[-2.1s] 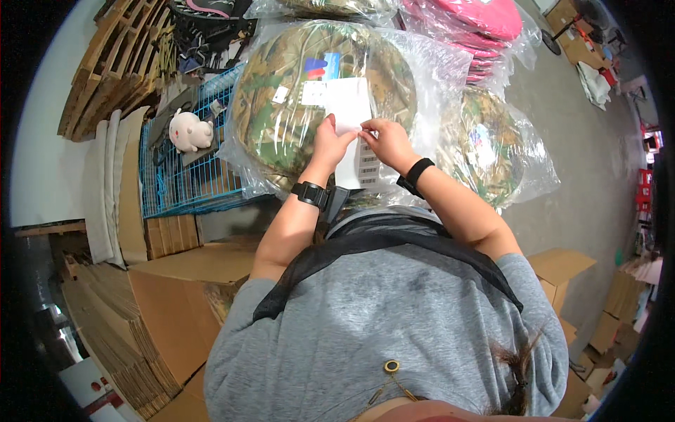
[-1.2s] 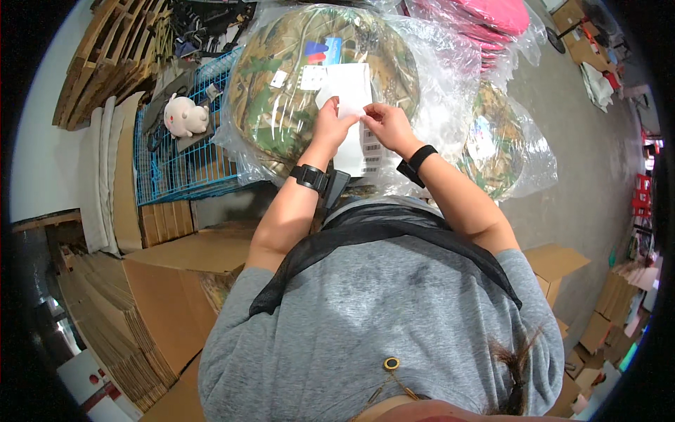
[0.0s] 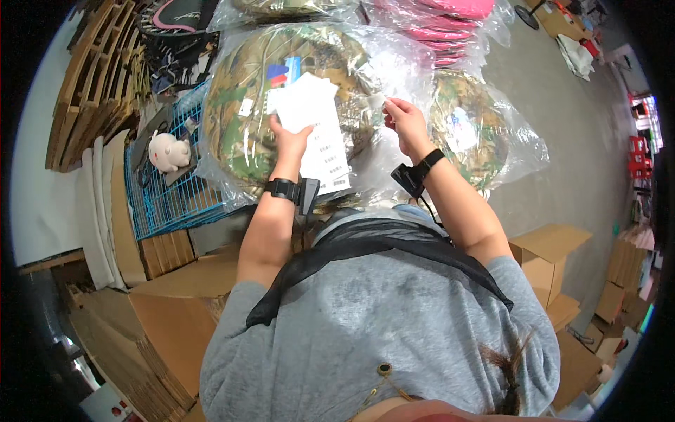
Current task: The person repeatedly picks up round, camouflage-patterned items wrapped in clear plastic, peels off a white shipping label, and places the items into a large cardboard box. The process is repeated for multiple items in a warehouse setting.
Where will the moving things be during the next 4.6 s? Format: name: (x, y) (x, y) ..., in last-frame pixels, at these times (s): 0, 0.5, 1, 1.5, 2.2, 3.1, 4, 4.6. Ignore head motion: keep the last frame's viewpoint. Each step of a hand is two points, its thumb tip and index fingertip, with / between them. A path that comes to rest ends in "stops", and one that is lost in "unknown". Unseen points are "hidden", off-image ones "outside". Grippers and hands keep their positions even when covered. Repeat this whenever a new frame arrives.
small barcode sticker: (378, 102) (443, 138) (465, 148) (449, 135) (439, 140) hidden (438, 138) (464, 154)
left hand: (306, 124)/(278, 111) (436, 132)/(435, 137) (462, 144)/(460, 145) (445, 162)/(448, 149) (445, 166)/(448, 152) (442, 149)/(443, 135) (419, 128)/(410, 114) (444, 136)/(439, 130)
right hand: (387, 102)/(383, 101) (455, 148)/(454, 139) (468, 149)/(467, 152) (452, 133)/(451, 136) (442, 140)/(443, 142) (452, 143)/(450, 138) (498, 160)/(502, 167) (502, 171)/(494, 174)

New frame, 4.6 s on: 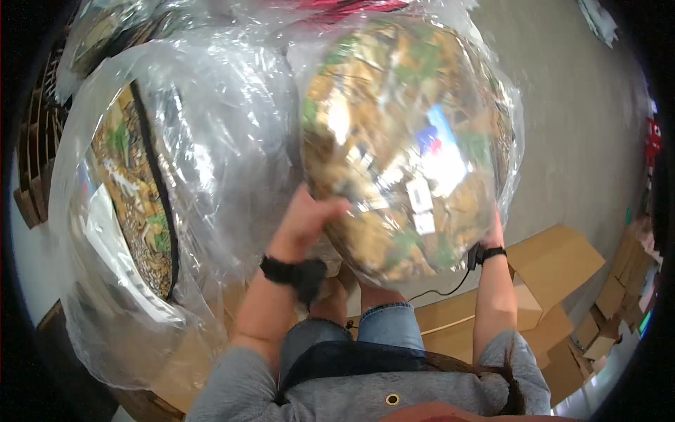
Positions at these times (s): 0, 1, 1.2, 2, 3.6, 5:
round camouflage item in plastic: (401, 150) outside outside (190, 405) (182, 376) (182, 376)
small barcode sticker: (419, 194) outside outside hidden hidden hidden
left hand: (348, 204)/(346, 178) outside outside (198, 403)/(199, 403) outside/(220, 421) outside

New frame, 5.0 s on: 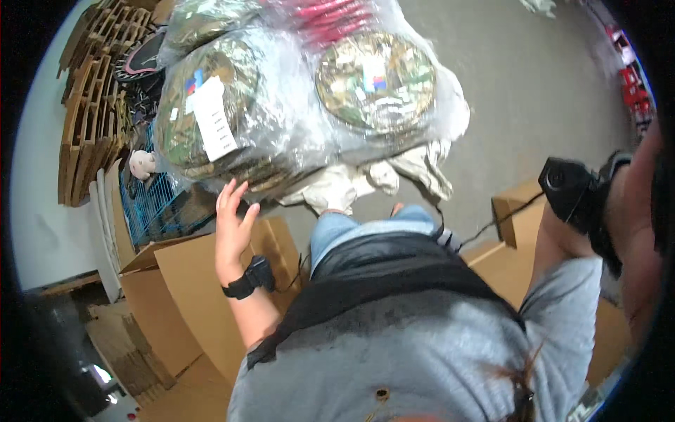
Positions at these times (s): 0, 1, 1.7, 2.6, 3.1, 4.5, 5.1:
white barcode label sheet: (214, 118) (218, 121) (216, 121) (201, 121) (204, 122) (214, 120) (210, 116)
left hand: (254, 204)/(244, 182) (218, 127)/(206, 123) (212, 119)/(207, 118) (206, 120)/(202, 114) (210, 116)/(203, 108) (213, 118)/(208, 111) (216, 94)/(218, 95)

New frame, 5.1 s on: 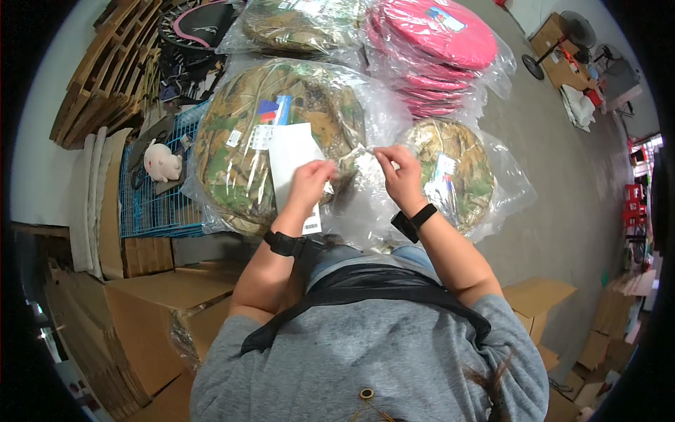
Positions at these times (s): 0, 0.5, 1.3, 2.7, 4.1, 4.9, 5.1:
round camouflage item in plastic: (447, 176) (447, 176) (447, 176) (447, 176) (441, 175) (489, 211) (435, 224)
small barcode sticker: (364, 154) (444, 192) (434, 179) (422, 179) (437, 186) (455, 250) (460, 277)
left hand: (328, 165)/(326, 165) (439, 188)/(438, 191) (434, 210)/(432, 195) (435, 216)/(433, 201) (425, 190)/(412, 184) (465, 278)/(468, 259) (411, 356)/(399, 324)
right hand: (378, 157)/(377, 152) (459, 194)/(460, 188) (437, 179)/(437, 181) (424, 180)/(421, 175) (489, 204)/(487, 205) unknown

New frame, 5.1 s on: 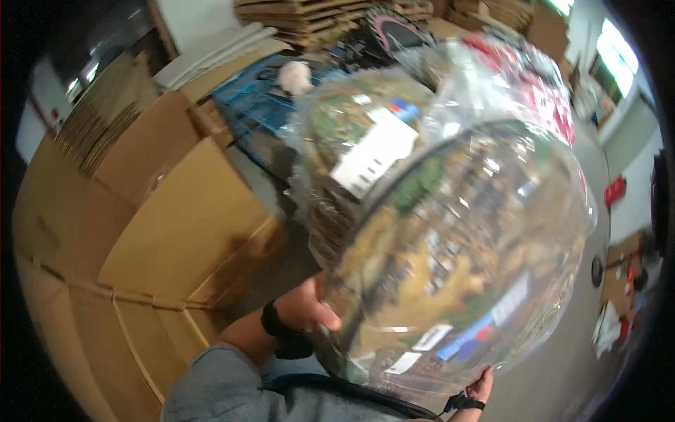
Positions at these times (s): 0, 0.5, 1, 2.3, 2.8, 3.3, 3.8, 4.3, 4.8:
round camouflage item in plastic: (454, 258) (166, 249) (100, 192) (176, 212) (216, 218) (204, 223) (199, 220) (180, 159) (180, 159)
small barcode sticker: (431, 338) (73, 251) hidden (152, 209) (173, 212) (167, 216) (164, 212) (124, 197) hidden
left hand: (339, 322)/(362, 280) (84, 281)/(97, 263) (78, 259)/(86, 242) (123, 258)/(125, 257) (126, 258)/(127, 260) (123, 261)/(122, 259) (126, 266)/(124, 264) (121, 255)/(122, 260) (110, 246)/(111, 245)
right hand: (494, 365)/(483, 356) (366, 200)/(327, 201) (136, 100)/(135, 102) (164, 234)/(173, 241) (248, 187)/(253, 191) (231, 203)/(235, 205) (222, 206)/(229, 208) (162, 124)/(164, 126) (385, 322)/(394, 316)

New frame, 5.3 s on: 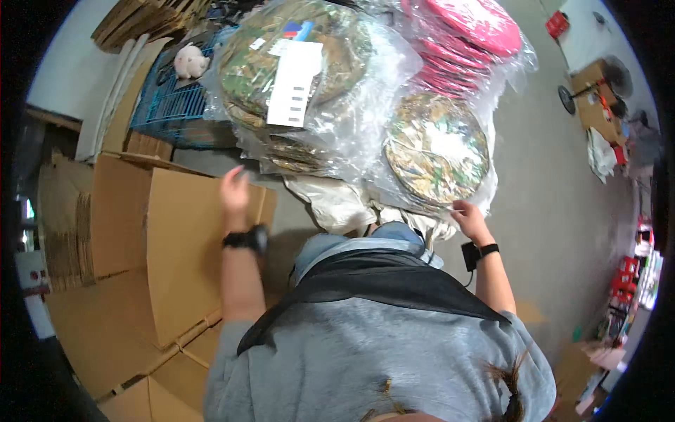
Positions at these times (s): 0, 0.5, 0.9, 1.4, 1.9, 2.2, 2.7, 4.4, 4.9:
white barcode label sheet: (294, 84) (300, 81) (300, 83) (288, 80) (290, 75) (290, 76) (297, 78) (304, 70) (304, 70)
small barcode sticker: hidden hidden hidden hidden hidden hidden (315, 74) (421, 140) (418, 143)
left hand: (246, 176)/(240, 167) (292, 102)/(273, 91) (294, 87)/(288, 82) (290, 82)/(289, 70) (292, 79)/(291, 65) (294, 79)/(294, 66) (295, 84)/(292, 73) (401, 162)/(399, 162) (399, 169)/(398, 170)
right hand: (451, 214)/(454, 205) (429, 179)/(430, 170) (330, 103)/(334, 99) (300, 79)/(311, 68) (298, 79)/(298, 74) (300, 79)/(301, 77) (320, 69)/(320, 73) (423, 140)/(424, 143) (418, 144)/(421, 145)

